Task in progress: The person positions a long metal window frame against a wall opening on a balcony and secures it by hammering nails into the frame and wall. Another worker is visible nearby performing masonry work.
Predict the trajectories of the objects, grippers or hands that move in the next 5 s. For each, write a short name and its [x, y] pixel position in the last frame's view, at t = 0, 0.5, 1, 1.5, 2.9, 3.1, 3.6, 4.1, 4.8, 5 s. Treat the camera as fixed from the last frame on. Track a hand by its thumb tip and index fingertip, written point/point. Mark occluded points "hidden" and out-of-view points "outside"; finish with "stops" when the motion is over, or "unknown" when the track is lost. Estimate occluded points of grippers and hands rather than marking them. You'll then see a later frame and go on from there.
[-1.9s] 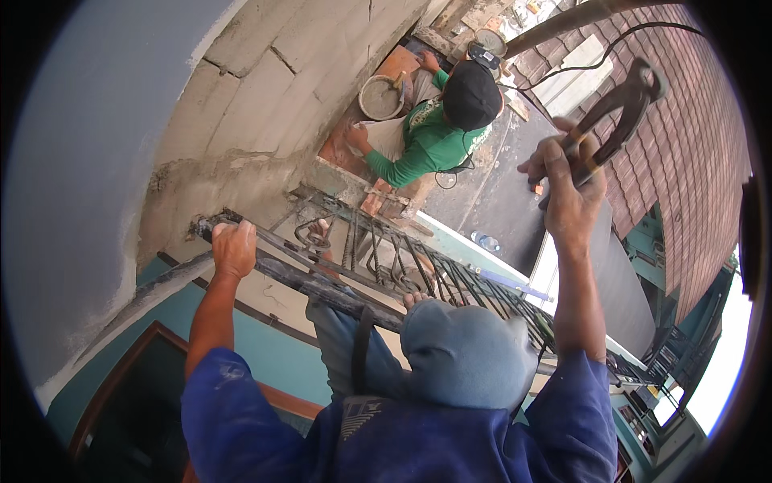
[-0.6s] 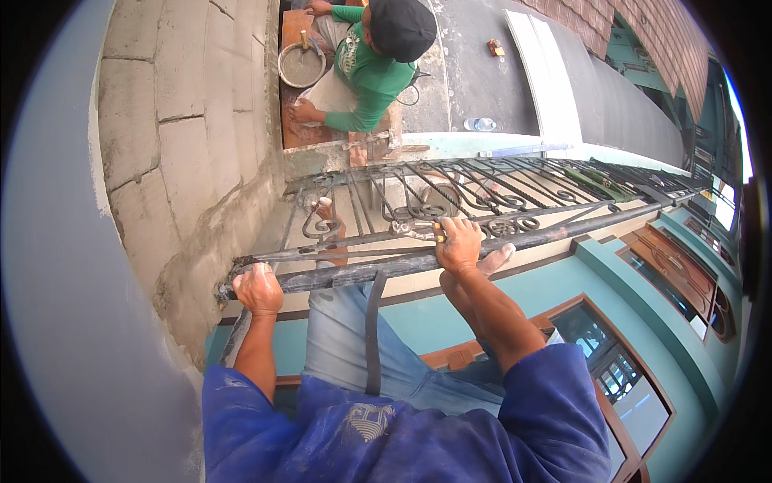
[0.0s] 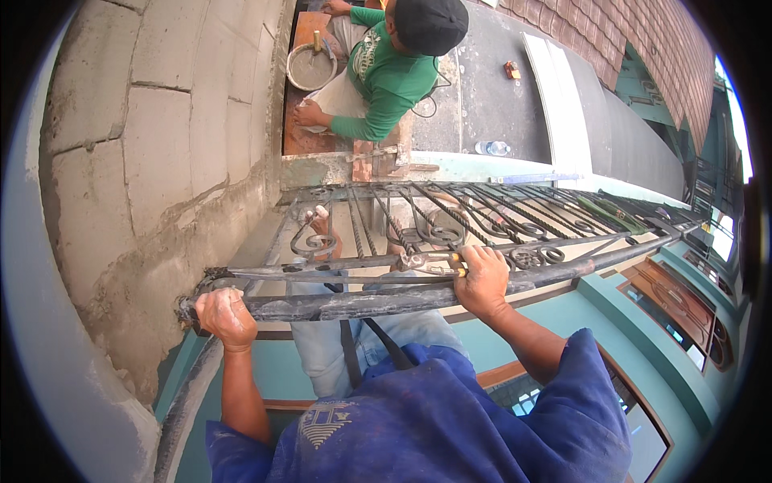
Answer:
metal pincers: [434, 262] [471, 202] [525, 112] [542, 126] [249, 289] [232, 281] [226, 272] [229, 188] [230, 132] [230, 132]
left hand: [232, 292]/[236, 294] [223, 278]/[222, 277] [308, 309]/[304, 307] [359, 351]/[361, 352] [243, 363]/[243, 360] [239, 367]/[237, 366] [172, 340]/[173, 340] [160, 318]/[162, 320] [154, 315]/[157, 318] [153, 316]/[156, 318]
right hand: [457, 265]/[462, 258] [466, 248]/[472, 245] [502, 177]/[500, 160] [518, 185]/[528, 169] [259, 307]/[262, 296] [237, 298]/[242, 290] [222, 286]/[225, 287] [221, 206]/[227, 202] [188, 169]/[205, 165] [194, 164]/[203, 160]

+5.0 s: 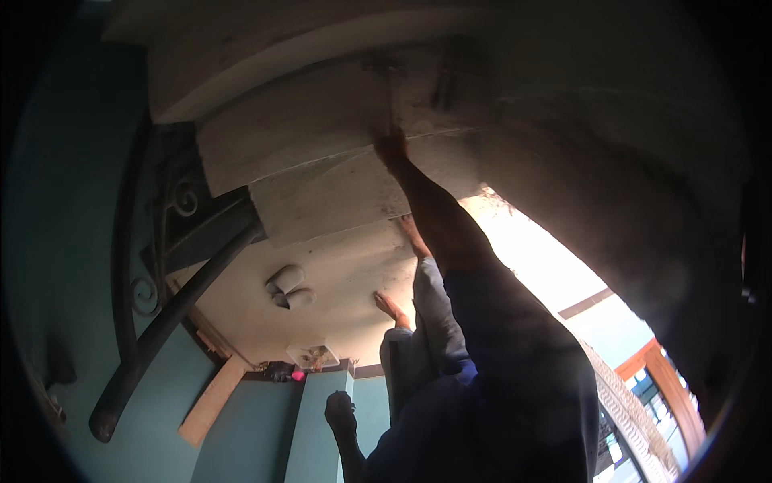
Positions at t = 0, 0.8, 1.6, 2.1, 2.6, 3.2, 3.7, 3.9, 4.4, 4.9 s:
claw hammer: [391, 97] [471, 371] [581, 377] [623, 354] [606, 362] [596, 374] [581, 369] [595, 408] [593, 413] [587, 425]
long metal frame bar: [627, 417] [627, 417] [627, 417] [671, 451] outside [619, 476] [631, 473] [636, 471] [649, 457] [672, 423]
steel nail: hidden hidden [569, 432] [629, 453] [616, 468] outside [621, 482] [627, 476] [634, 463] [645, 450]
left hand: [344, 395]/[347, 397] [323, 337]/[322, 342] [576, 438]/[576, 431] [629, 467]/[635, 453] [610, 482]/[616, 471] outside outside/[636, 473] outside/[635, 471] [634, 465]/[636, 460] [639, 454]/[640, 445]
right hand: [378, 133]/[389, 127] [459, 396]/[467, 394] [567, 389]/[564, 389] [606, 386]/[617, 368] [589, 396]/[598, 383] [585, 385]/[582, 384] [574, 382]/[569, 374] [590, 413]/[596, 405] [591, 426]/[593, 419] [588, 433]/[587, 432]

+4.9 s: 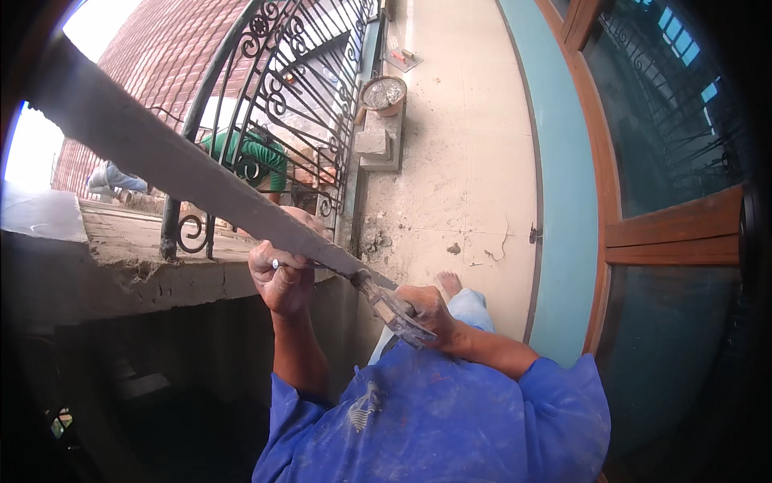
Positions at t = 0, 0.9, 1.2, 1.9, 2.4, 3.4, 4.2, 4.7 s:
claw hammer: [396, 310] [429, 303] [428, 320] [405, 335] hidden [448, 355] [368, 321] [390, 315]
long metal frame bar: [247, 208] [391, 140] [405, 166] [388, 123] [471, 122] [299, 200] [250, 326] [257, 322]
steel nail: [277, 263] [363, 237] [374, 248] hidden hidden hidden hidden hidden
left hand: [289, 276]/[304, 261] [360, 251]/[376, 245] [358, 257]/[375, 251] [355, 243]/[383, 238] [372, 233]/[388, 242] [258, 241]/[298, 246] [169, 337]/[196, 323] [159, 330]/[182, 330]
right hand: [385, 319]/[400, 315] [420, 319]/[429, 312] [411, 332]/[423, 319] [392, 347]/[406, 330] unknown

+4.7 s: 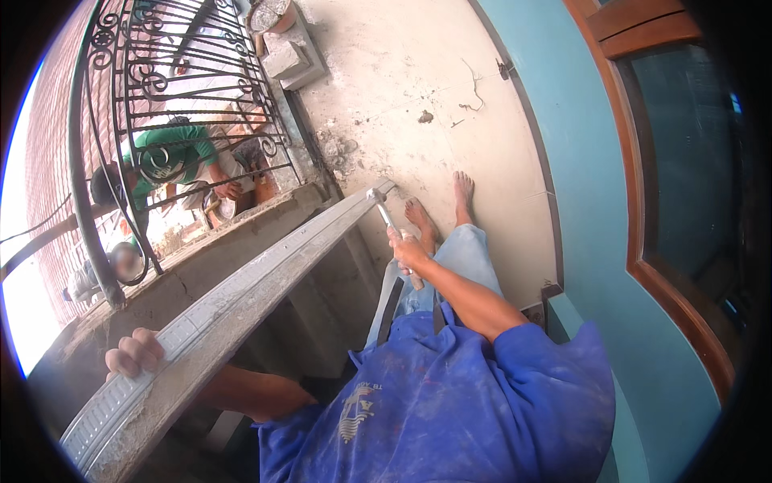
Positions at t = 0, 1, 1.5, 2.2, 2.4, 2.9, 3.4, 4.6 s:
claw hammer: [386, 217] [325, 261] [290, 294] [337, 284] [324, 244] [232, 236] [298, 123] [294, 121]
long metal frame bar: [229, 312] [209, 330] [154, 357] [129, 336] [109, 336] [104, 297] [170, 400] [147, 425]
left hand: [116, 397]/[134, 381] [133, 416]/[131, 376] [124, 383]/[126, 339] [100, 336]/[107, 305] [113, 336]/[107, 322] [121, 322]/[117, 315] [160, 428]/[147, 383] [131, 458]/[137, 441]
right hand: [388, 227]/[391, 246] [342, 287]/[353, 290] [325, 305]/[333, 284] [350, 295]/[365, 280] [343, 270]/[345, 262] [245, 282]/[241, 272] [320, 155]/[329, 146] [315, 142]/[324, 134]

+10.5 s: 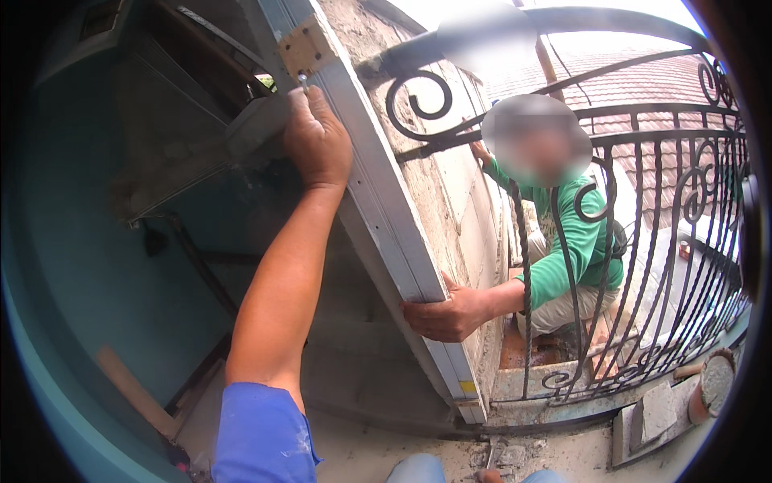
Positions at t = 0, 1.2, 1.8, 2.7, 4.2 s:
claw hammer: [490, 456] hidden [552, 404] [443, 236] [437, 249]
long metal frame bar: [356, 151] [356, 120] [356, 112] [361, 120] [355, 117]
steel nail: [302, 81] [333, 87] [344, 83] [337, 90] [327, 99]
left hand: [317, 90]/[315, 96] [333, 93]/[332, 101] [341, 95]/[337, 103] [335, 96]/[334, 100] [331, 105]/[330, 103]
right hand: [480, 468]/[483, 470] [499, 439]/[499, 442] [510, 438]/[509, 443] [450, 270]/[453, 243] [443, 260]/[447, 244]

